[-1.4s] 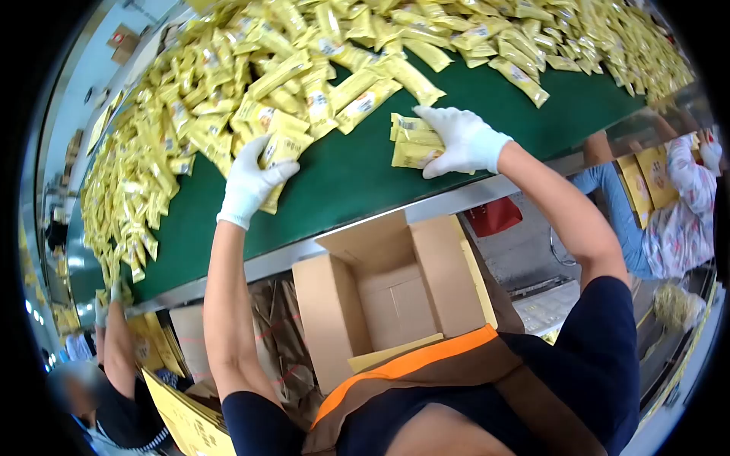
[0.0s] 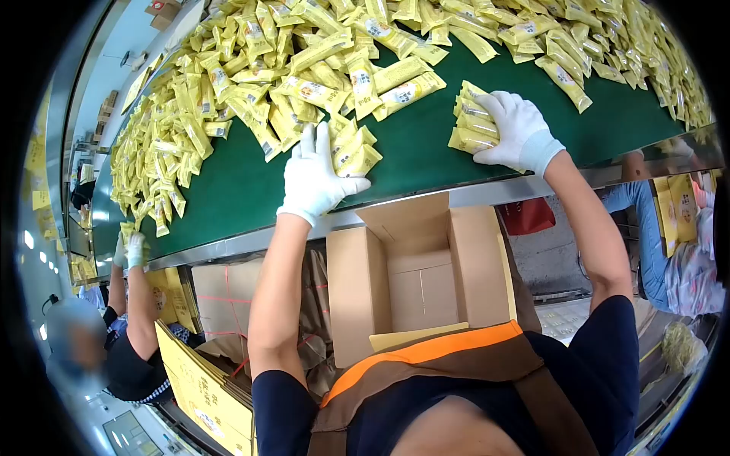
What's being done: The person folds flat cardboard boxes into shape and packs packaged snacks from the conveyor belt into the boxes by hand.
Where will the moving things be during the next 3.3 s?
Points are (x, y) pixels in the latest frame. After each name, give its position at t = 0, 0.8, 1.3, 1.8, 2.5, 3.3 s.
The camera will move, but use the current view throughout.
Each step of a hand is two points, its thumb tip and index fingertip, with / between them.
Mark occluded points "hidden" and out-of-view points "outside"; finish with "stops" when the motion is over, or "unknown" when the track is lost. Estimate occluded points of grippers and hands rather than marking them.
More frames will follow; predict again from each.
bunch of yellow snack packets: (349, 148) (314, 168) (434, 260) (442, 255) stops
bunch of yellow snack packets: (476, 120) (411, 310) (415, 320) (424, 311) (440, 302) (440, 302)
small cluster of yellow snack packets: (285, 120) (285, 120) (285, 120) (285, 120) (265, 118) (349, 113)
left hand: (362, 186)/(324, 126) (336, 220)/(300, 134) (425, 290)/(445, 225) (435, 262)/(449, 236) (292, 111)/(277, 102) (366, 149)/(356, 102)
right hand: (481, 155)/(481, 100) (433, 322)/(404, 289) (419, 332)/(401, 317) (419, 324)/(413, 316) (340, 24)/(345, 21) (474, 58)/(489, 36)

